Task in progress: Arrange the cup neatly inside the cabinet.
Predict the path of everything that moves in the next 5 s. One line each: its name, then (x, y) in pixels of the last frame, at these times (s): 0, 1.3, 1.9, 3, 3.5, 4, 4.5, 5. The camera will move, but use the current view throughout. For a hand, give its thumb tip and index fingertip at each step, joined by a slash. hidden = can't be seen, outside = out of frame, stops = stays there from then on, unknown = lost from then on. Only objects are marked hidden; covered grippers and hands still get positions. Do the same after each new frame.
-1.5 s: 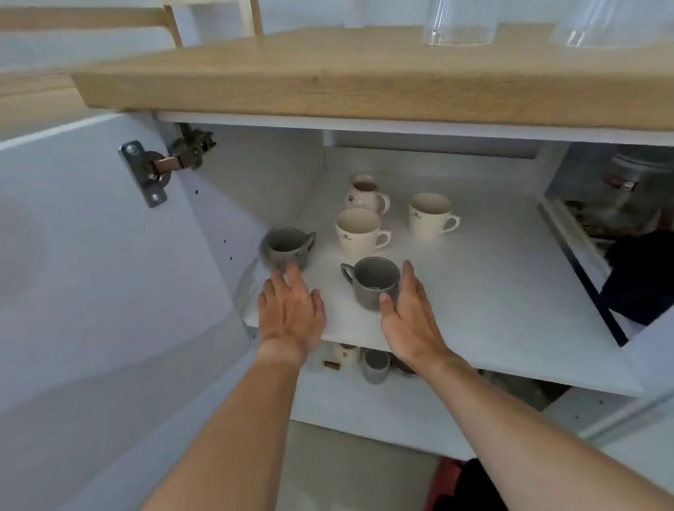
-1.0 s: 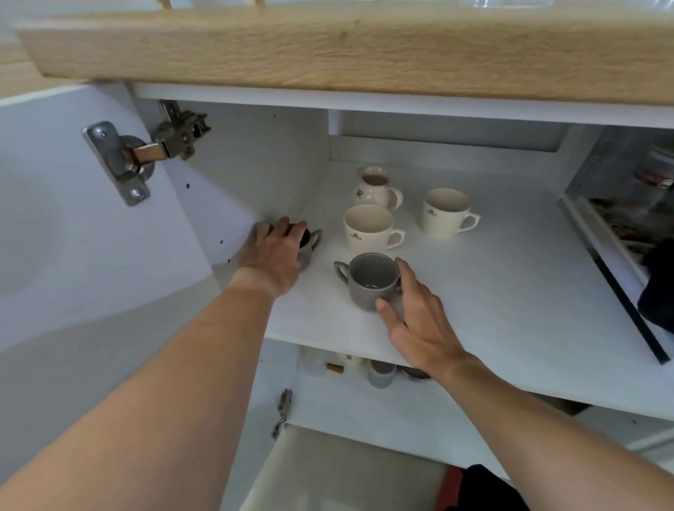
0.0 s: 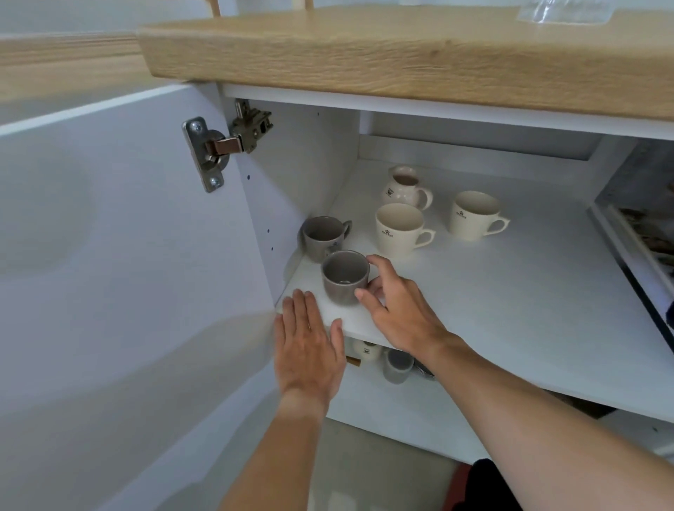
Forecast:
gray cup: (345, 277) (305, 268) stops
cream cup with logo: (399, 229) (399, 229) (392, 224) (340, 209) stops
small cream jug: (404, 186) (404, 186) (404, 186) (401, 187) (394, 186) (356, 181) stops
left hand: (333, 318)/(304, 301) (348, 330)/(342, 320) (385, 295)/(361, 259) stops
right hand: (357, 288)/(366, 255) (370, 269)/(372, 247) (403, 231)/(404, 232) (404, 211)/(400, 196) (410, 189)/(415, 194) (364, 191)/(369, 205) (357, 190)/(363, 206) (478, 213)/(499, 187)

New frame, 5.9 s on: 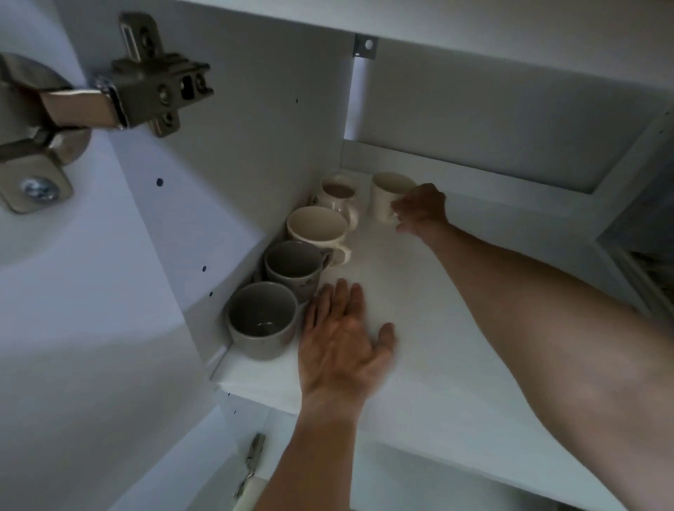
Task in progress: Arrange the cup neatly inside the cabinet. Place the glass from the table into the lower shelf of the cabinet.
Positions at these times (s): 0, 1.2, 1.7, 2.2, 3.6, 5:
cream cup with logo: (391, 197) (350, 174) hidden hidden hidden hidden
left hand: (389, 317)/(356, 270) (382, 315)/(355, 275) (415, 403)/(382, 342) unknown
right hand: (390, 208)/(399, 209) (388, 269)/(399, 254) (502, 431)/(518, 387) unknown

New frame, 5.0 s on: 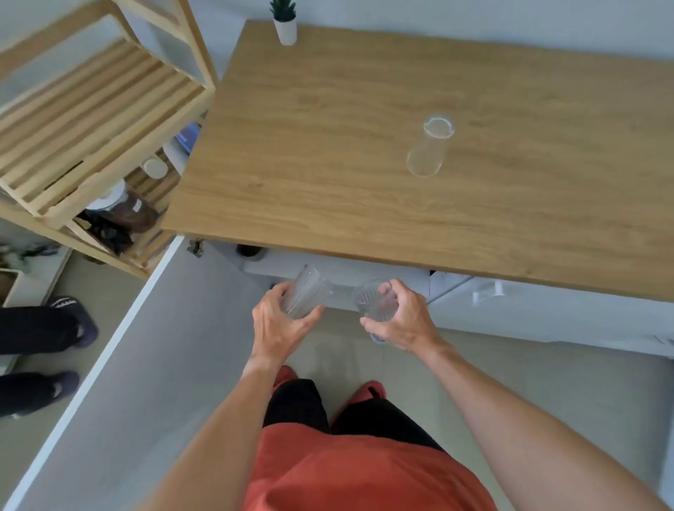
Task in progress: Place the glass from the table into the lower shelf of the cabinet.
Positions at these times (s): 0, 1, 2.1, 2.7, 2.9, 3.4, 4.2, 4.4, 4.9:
clear drinking glass: (304, 292) (293, 249) hidden hidden hidden hidden (295, 254) stops
clear drinking glass: (376, 301) (335, 250) hidden hidden hidden hidden (326, 257) stops
clear drinking glass: (431, 146) (431, 146) (431, 146) (426, 144) (419, 150) (396, 181) (360, 312) (358, 292) (359, 253)
left hand: (323, 306)/(301, 293) (304, 259)/(287, 246) (310, 272)/(314, 260) (327, 223)/(310, 190) (327, 222)/(309, 190) (327, 222)/(309, 191) (297, 329)/(289, 304) (299, 325)/(291, 309) (306, 290)/(297, 272)
right hand: (362, 322)/(380, 301) (323, 263)/(338, 243) (360, 281)/(378, 268) (419, 162)/(428, 115) (417, 171)/(421, 126) (379, 175)/(406, 182) (348, 323)/(367, 305) (347, 302)/(364, 287) (346, 262)/(364, 252)

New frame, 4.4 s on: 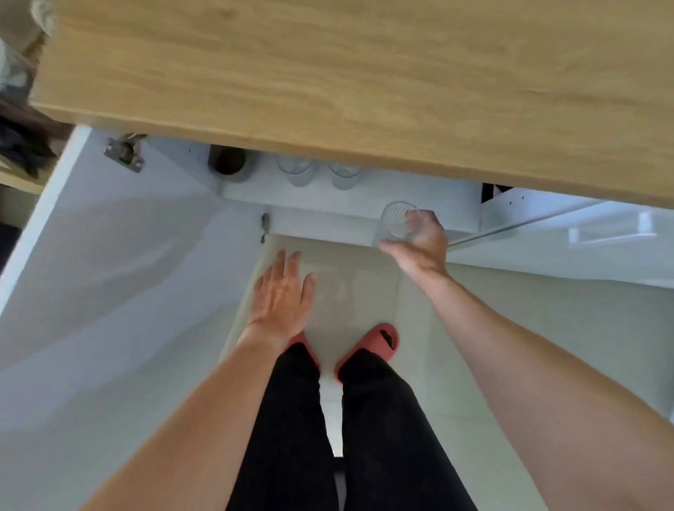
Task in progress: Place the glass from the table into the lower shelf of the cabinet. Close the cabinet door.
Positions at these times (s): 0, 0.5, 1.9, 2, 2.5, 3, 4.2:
clear drinking glass: (397, 227) (389, 170) (369, 195) (369, 195) (369, 195) (369, 195) hidden
white cabinet door: (116, 300) (116, 300) (116, 300) (116, 300) (110, 424) (166, 395) (330, 249)
left hand: (310, 275)/(295, 251) (314, 223)/(299, 197) outside outside outside outside (490, 351)/(493, 282)
right hand: (378, 242)/(403, 220) (370, 183)/(395, 167) outside/(30, 418) outside outside (260, 505)/(259, 420) (580, 383)/(610, 322)

